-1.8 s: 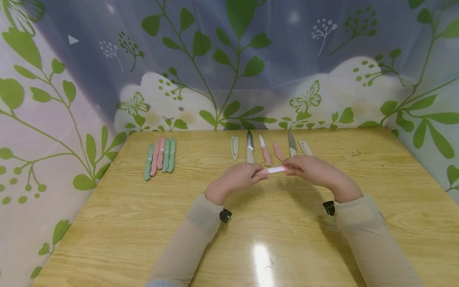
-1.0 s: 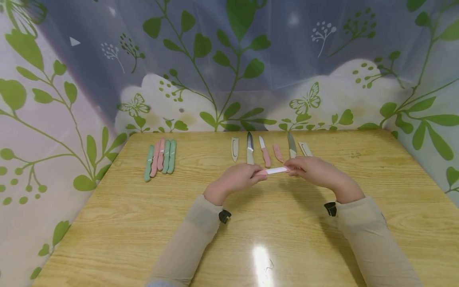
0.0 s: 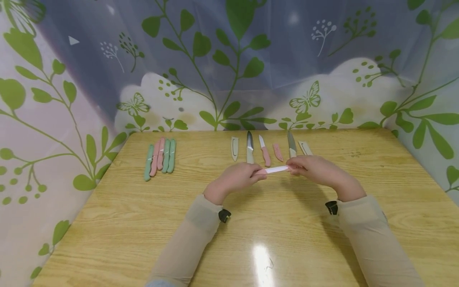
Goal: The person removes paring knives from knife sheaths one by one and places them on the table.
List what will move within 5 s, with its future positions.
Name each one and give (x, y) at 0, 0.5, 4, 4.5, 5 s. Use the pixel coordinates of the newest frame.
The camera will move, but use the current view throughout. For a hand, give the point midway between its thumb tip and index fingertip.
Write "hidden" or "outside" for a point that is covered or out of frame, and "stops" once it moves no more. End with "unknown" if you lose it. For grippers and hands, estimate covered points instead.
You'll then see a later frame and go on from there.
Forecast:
pink paring knife with white blade: (267, 171) (265, 168) (320, 158) stops
pink knife sheath: (290, 167) (295, 164) (337, 151) stops
left hand: (261, 177) (260, 173) (322, 157) (252, 120) (196, 142)
right hand: (285, 167) (292, 164) (335, 163) stops

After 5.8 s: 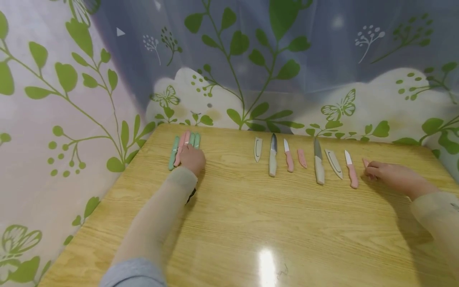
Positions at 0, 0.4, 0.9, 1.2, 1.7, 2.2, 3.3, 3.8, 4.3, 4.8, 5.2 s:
green paring knife with white blade: (196, 148) (201, 146) (205, 147) (204, 145) (224, 145) (254, 163) (276, 183) stops
green knife sheath: (197, 140) (202, 138) (208, 140) (210, 139) (236, 135) (273, 156) (289, 181) stops
left hand: (199, 154) (199, 153) (204, 156) (205, 151) (225, 149) (253, 166) (275, 183) stops
right hand: (366, 177) (367, 177) (365, 177) (362, 176) (340, 156) (295, 162) (283, 182) stops

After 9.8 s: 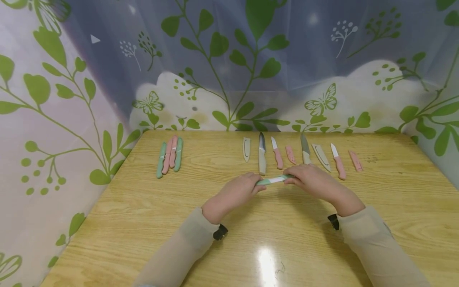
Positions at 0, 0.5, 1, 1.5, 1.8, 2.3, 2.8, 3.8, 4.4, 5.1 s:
green paring knife with white blade: (267, 182) (266, 182) (266, 182) (266, 182) (266, 181) (264, 179) (242, 173) (207, 193) (201, 196) (201, 195)
green knife sheath: (287, 177) (288, 177) (288, 176) (289, 176) (290, 175) (294, 172) (284, 174) (232, 203) (223, 204) (223, 204)
left hand: (262, 185) (262, 185) (261, 185) (261, 185) (261, 184) (259, 183) (240, 179) (209, 193) (202, 195) unknown
right hand: (282, 180) (282, 179) (283, 179) (284, 178) (284, 178) (289, 174) (280, 175) (232, 198) (223, 198) (223, 198)

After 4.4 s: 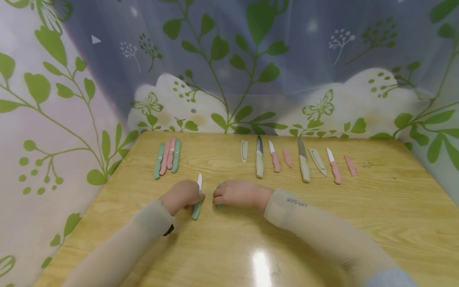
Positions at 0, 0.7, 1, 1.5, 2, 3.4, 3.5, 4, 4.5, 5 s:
green knife sheath: (220, 206) (220, 206) (220, 207) (221, 210) (222, 209) (229, 191) stops
green paring knife with white blade: (176, 159) (176, 159) hidden hidden hidden (183, 145) (186, 144) (228, 163) (253, 177) (263, 177)
green knife sheath: (178, 146) (178, 146) (178, 146) (178, 146) (178, 146) (193, 135) (197, 134) (245, 159) (264, 175) (273, 175)
right hand: (220, 200) (220, 200) (220, 201) (220, 201) (220, 201) (225, 185) (230, 178) (253, 168) (260, 174) (266, 174)

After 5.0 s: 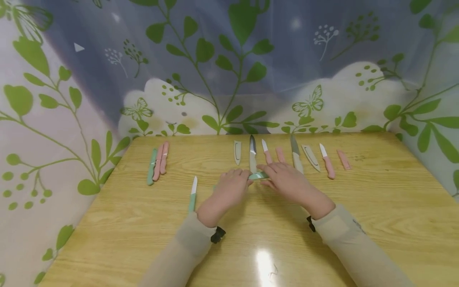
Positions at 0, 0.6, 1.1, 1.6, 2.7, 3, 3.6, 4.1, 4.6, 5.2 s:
green knife sheath: (263, 175) (265, 176) (266, 175) (267, 176) (269, 176) (269, 175) (271, 176) stops
right hand: (258, 174) (262, 176) (263, 177) (265, 178) (267, 178) stops

